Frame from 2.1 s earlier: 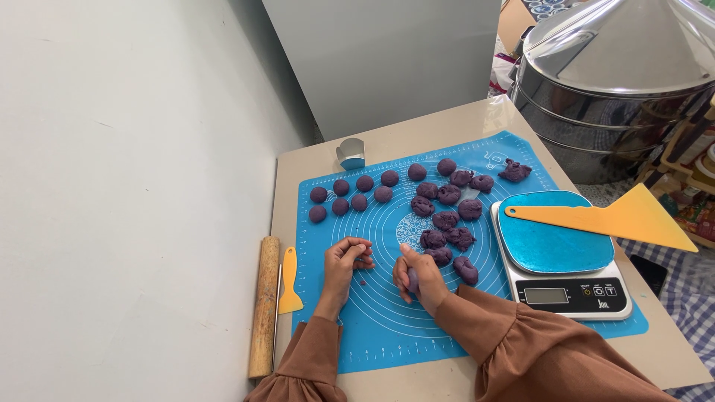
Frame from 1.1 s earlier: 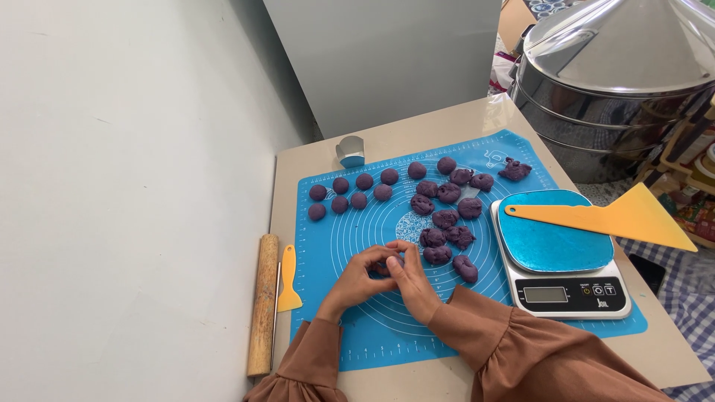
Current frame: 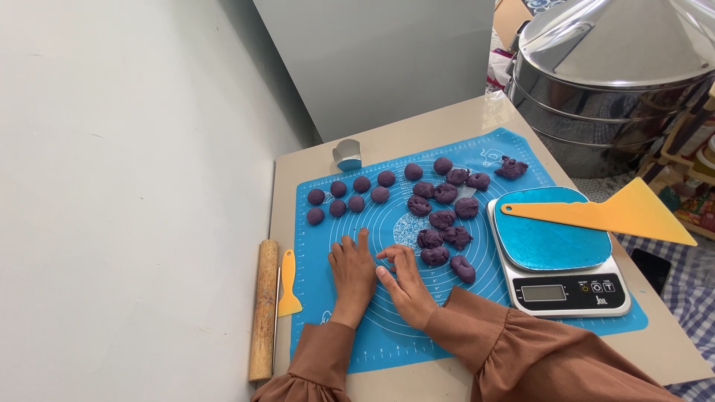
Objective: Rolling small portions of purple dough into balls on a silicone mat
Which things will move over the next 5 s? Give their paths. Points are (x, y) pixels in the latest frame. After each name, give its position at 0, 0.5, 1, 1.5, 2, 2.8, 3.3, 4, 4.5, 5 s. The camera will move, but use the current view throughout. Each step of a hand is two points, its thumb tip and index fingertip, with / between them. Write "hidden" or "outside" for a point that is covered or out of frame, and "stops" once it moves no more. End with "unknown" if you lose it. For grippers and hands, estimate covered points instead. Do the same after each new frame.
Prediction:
purple dough portion: hidden hidden hidden hidden hidden (377, 270) (370, 267) (364, 267) (356, 266) (357, 269)
left hand: (362, 255)/(365, 233) (389, 256)/(380, 220) (385, 263)/(367, 228) (385, 262)/(380, 281) (373, 247)/(364, 252) (383, 256)/(374, 273) (380, 257)/(372, 272) (380, 264)/(372, 269) (369, 264)/(378, 252) (378, 269)/(349, 265)
right hand: (380, 265)/(375, 259) (384, 263)/(376, 256) (380, 268)/(375, 261) (380, 270)/(374, 262) (377, 272)/(371, 264) (375, 270)/(371, 273) (373, 271)/(371, 278) (374, 273)/(370, 280) (372, 276)/(372, 288) (371, 279)/(373, 292)

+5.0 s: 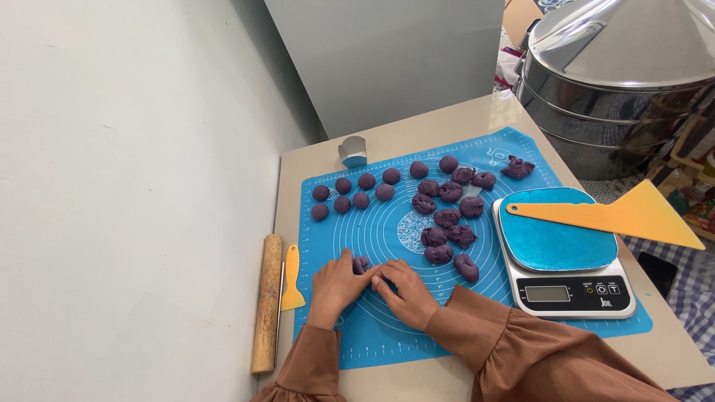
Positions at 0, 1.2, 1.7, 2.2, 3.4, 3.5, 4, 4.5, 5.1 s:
purple dough portion: (360, 266) (375, 281) (372, 266) (360, 261) (362, 249) hidden hidden hidden hidden
left hand: (381, 266)/(352, 262) (378, 281)/(379, 274) (379, 271)/(377, 253) (362, 253)/(359, 249) (376, 247)/(368, 246) (377, 241)/(365, 250) (377, 248)/(370, 260) (375, 248)/(367, 270) (365, 244)/(362, 256)
right hand: (374, 276)/(375, 289) (366, 295)/(366, 270) (381, 274)/(376, 261) (377, 277)/(373, 273) (377, 285)/(371, 286) stops

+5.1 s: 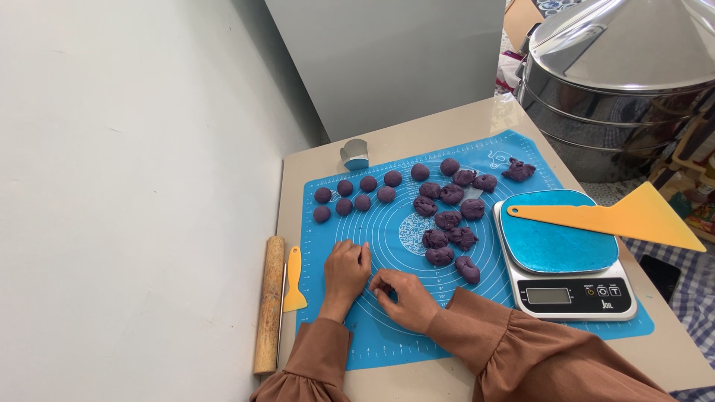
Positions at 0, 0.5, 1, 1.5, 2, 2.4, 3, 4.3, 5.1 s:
left hand: (367, 246)/(364, 257) (378, 251)/(370, 258) (382, 255)/(372, 272) (363, 242)/(358, 254) (371, 250)/(364, 244) (361, 256)/(368, 226) (362, 258)/(371, 243) (375, 252)/(368, 270) (368, 254)/(368, 247)

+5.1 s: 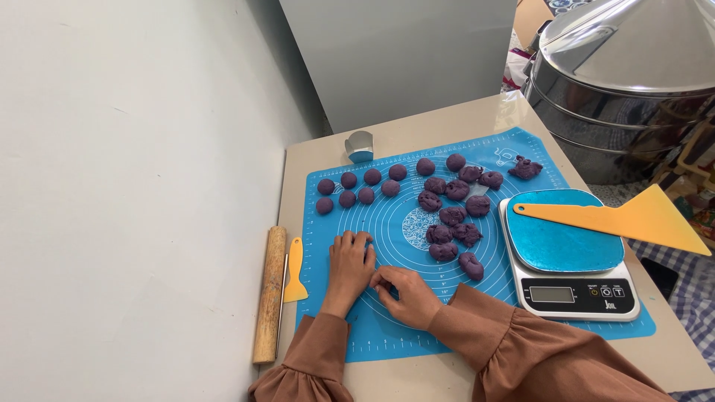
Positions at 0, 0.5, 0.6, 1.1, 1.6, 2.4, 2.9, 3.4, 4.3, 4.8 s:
left hand: (370, 248)/(370, 241) (374, 244)/(368, 267) (374, 244)/(369, 267) (376, 243)/(368, 262) (369, 236)/(364, 253) (373, 240)/(365, 263) (372, 241)/(367, 263) (370, 239)/(365, 261) stops

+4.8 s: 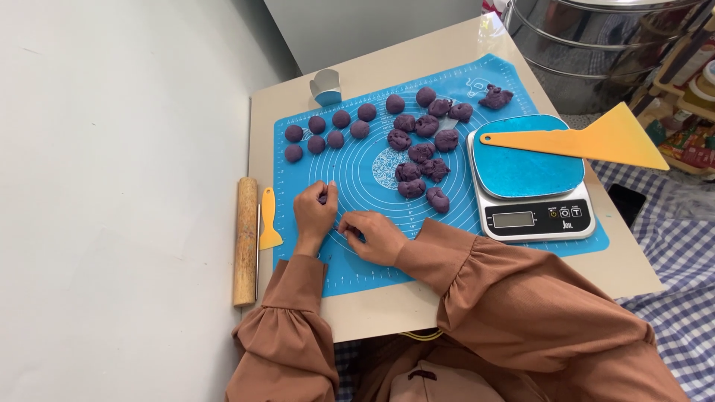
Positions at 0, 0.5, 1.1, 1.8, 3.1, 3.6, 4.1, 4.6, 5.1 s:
purple dough portion: (322, 198) (322, 197) (334, 200) (332, 197) (337, 198) hidden hidden hidden (315, 192)
left hand: (331, 183)/(330, 205) (329, 183)/(327, 204) (345, 187)/(337, 207) (342, 185)/(338, 204) (348, 187)/(340, 201) (338, 190)/(343, 156) (334, 195)/(340, 154) (342, 208)/(355, 173) (332, 188)/(318, 184)

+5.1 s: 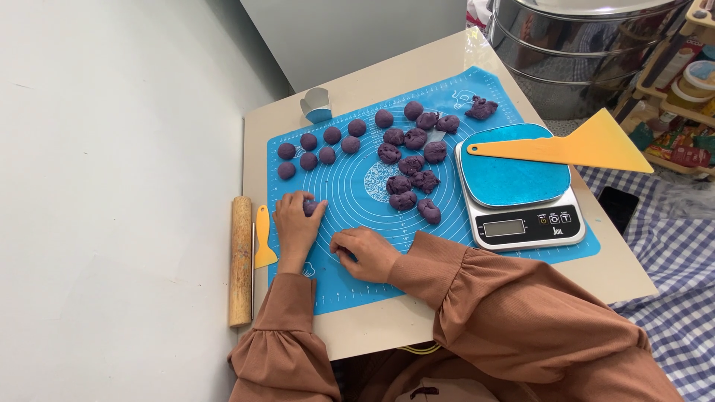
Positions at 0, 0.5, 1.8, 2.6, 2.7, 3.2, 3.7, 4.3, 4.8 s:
purple dough portion: (309, 208) (327, 210) (323, 209) (321, 207) (323, 208) (328, 206) (332, 209) stops
left hand: (326, 203)/(312, 200) (345, 199)/(333, 214) (342, 194)/(339, 204) (339, 208)/(322, 192) (340, 209)/(329, 197) (345, 202)/(340, 189) (341, 205)/(346, 191) (338, 209)/(336, 189) (338, 218)/(339, 189)

